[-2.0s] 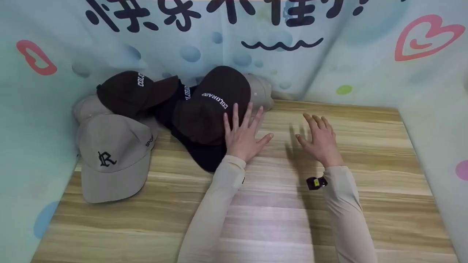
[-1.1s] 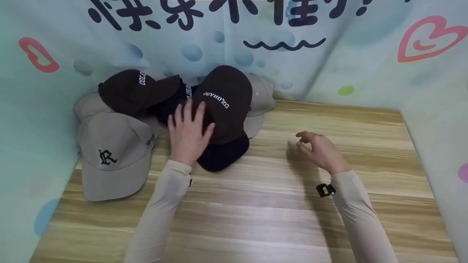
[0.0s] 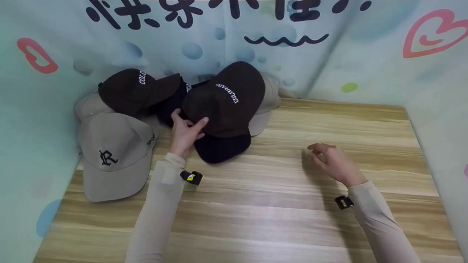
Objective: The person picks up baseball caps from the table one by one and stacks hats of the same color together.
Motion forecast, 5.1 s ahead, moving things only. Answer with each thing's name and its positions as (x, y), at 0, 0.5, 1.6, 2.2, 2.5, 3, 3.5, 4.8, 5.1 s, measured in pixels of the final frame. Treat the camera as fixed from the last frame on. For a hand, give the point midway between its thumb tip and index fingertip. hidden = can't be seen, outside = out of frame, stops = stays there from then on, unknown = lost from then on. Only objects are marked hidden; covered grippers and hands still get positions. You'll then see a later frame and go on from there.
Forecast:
brown COLORADO cap: (224, 100) (232, 101) (260, 109) (330, 146) (330, 146) (318, 144) (321, 145) (325, 146) (325, 146)
brown COLORADO cap: (133, 90) (133, 90) (133, 90) (133, 90) (133, 90) (133, 90) (133, 90) (143, 88) (140, 89)
left hand: (192, 108) (199, 89) (277, 75) (351, 111) (354, 106) (321, 108) (278, 106) (124, 73) (114, 76)
right hand: (307, 147) (315, 147) (333, 121) (373, 120) (370, 132) (327, 163) (333, 168) (339, 171) (339, 171)

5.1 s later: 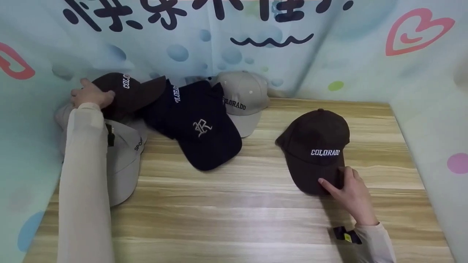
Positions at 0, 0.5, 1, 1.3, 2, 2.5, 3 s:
brown COLORADO cap: (124, 94) (124, 94) (124, 92) (124, 88) (130, 76) (138, 71) hidden
left hand: (96, 81) (94, 81) (84, 69) (98, 61) (102, 37) (120, 23) unknown
right hand: (328, 170) (327, 169) (322, 164) stops

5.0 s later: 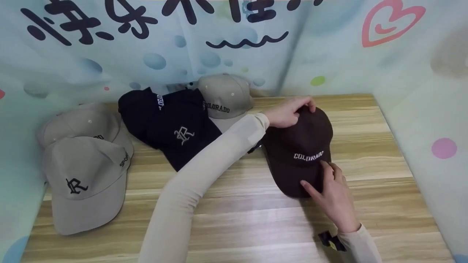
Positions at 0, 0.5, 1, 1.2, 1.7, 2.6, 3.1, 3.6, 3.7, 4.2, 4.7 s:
navy cap with R logo: (184, 131) (184, 131) (184, 131) (184, 131) (176, 136) (175, 141) (160, 136) (173, 161) (184, 162) (216, 154) (219, 151)
left hand: (303, 108) (286, 112) (241, 108) (220, 104) (175, 94) (166, 112) (181, 103) (217, 122) (225, 123) (233, 108) (226, 103)
right hand: (311, 166) (307, 165) (312, 162) (313, 160) (316, 162) (308, 162) (305, 162) (297, 165) (295, 166) (272, 174) (256, 181)

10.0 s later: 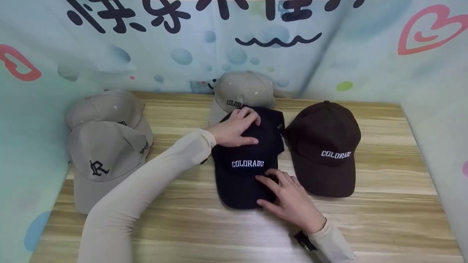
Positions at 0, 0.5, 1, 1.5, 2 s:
left hand: (257, 128) (263, 127) (252, 109) (239, 83) unknown
right hand: (255, 184) (260, 182) (273, 176) (313, 160) unknown

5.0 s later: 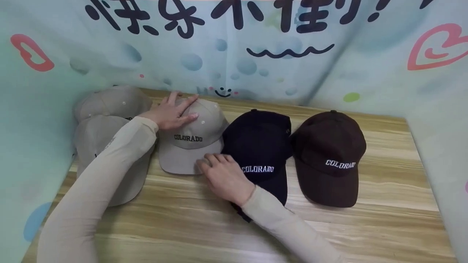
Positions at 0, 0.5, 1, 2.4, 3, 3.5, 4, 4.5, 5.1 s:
gray COLORADO cap: (191, 136) (190, 135) (188, 136) (212, 109) stops
gray cap with R logo: (95, 142) (95, 142) (116, 160) (140, 155) (177, 160) (188, 151) (187, 155) stops
left hand: (196, 99) (165, 104) (120, 110) (127, 121) (180, 120) (189, 107) (195, 107) (181, 102) (122, 91)
right hand: (203, 164) (200, 163) (196, 164) (202, 171) (208, 185) (218, 188) (218, 190) (213, 192) (200, 186)

